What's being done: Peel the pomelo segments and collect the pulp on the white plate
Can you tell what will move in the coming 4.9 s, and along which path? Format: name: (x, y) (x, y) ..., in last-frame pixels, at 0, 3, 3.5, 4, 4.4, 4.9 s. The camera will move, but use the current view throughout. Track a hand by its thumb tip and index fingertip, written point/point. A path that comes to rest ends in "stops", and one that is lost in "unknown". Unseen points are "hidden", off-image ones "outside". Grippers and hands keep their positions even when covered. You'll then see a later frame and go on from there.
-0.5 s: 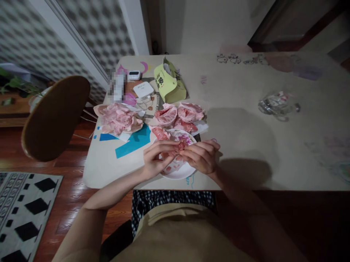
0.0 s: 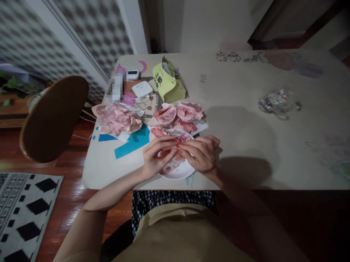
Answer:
right hand: (181, 146)/(179, 147) (185, 157)/(180, 155) (181, 158)/(179, 154) (193, 135)/(192, 136) (195, 123)/(192, 126) (190, 125)/(188, 127)

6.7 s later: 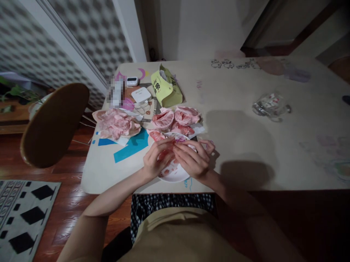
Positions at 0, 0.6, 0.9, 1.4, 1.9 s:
right hand: (176, 149)/(171, 150) (179, 145)/(178, 149) (175, 147)/(173, 147) (176, 150)/(174, 154) (177, 149)/(175, 149)

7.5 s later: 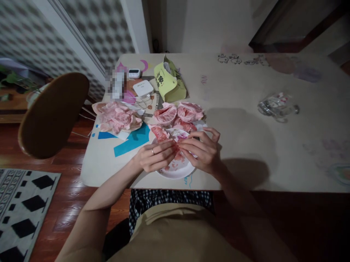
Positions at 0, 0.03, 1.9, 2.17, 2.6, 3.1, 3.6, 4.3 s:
peeled pink pomelo pulp chunk: (177, 148) (176, 148) (177, 156) (178, 155) (175, 153) (175, 146) stops
right hand: (182, 146)/(178, 149) (182, 146)/(178, 149) (184, 162)/(179, 164) (182, 164)/(179, 161) (187, 155)/(185, 155) (179, 149)/(176, 143) (181, 144)/(179, 142) (188, 134)/(183, 133)

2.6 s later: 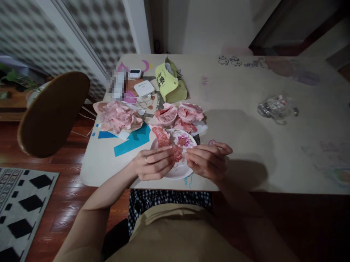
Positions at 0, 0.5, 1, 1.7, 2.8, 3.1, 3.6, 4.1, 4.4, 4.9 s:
peeled pink pomelo pulp chunk: (176, 154) (176, 147) (174, 146) (174, 147) (177, 152) (177, 152) (177, 152) (177, 152) (177, 152) hidden
left hand: (165, 166)/(172, 170) (173, 149)/(171, 143) (170, 146)/(173, 136) (172, 150)/(178, 146) (169, 148)/(179, 142) (170, 149)/(181, 143) (168, 146)/(179, 142) (162, 137)/(171, 133) (158, 135)/(170, 129) (156, 131)/(168, 124)
right hand: (188, 155)/(185, 155) (180, 149)/(177, 143) (182, 145)/(180, 142) (189, 134)/(184, 134) (192, 164)/(193, 167) (192, 162)/(193, 166) (194, 127)/(192, 129) (195, 126)/(187, 126) (184, 135)/(176, 135) (168, 133)/(165, 134)

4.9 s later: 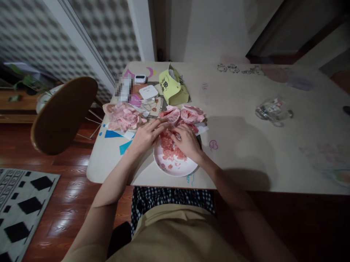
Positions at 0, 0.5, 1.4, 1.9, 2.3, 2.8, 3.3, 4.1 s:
pink pomelo segment with membrane: (166, 138) (166, 134) (167, 133) (172, 136) (176, 141) (175, 141) (174, 141) (171, 137)
left hand: (160, 131)/(172, 124) (159, 129)/(170, 121) (168, 136)/(170, 128) (171, 140)/(176, 133) (173, 150)/(175, 144) (171, 149)/(177, 144) (169, 146)/(174, 141) (168, 135)/(166, 130)
right hand: (171, 133)/(168, 134) (166, 132)/(166, 129) (173, 135)/(167, 132) (179, 144)/(174, 141) (183, 155)/(176, 151) (181, 154)/(176, 151) (181, 153)/(178, 149) (180, 144)/(176, 139)

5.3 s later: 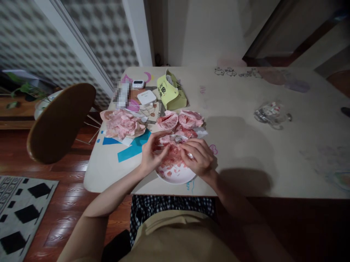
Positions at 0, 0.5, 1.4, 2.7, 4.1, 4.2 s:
left hand: (171, 145)/(166, 134) (169, 144)/(168, 132) (174, 149)/(176, 143) (172, 152)/(176, 144) (173, 153)/(175, 144) (173, 154)/(177, 146)

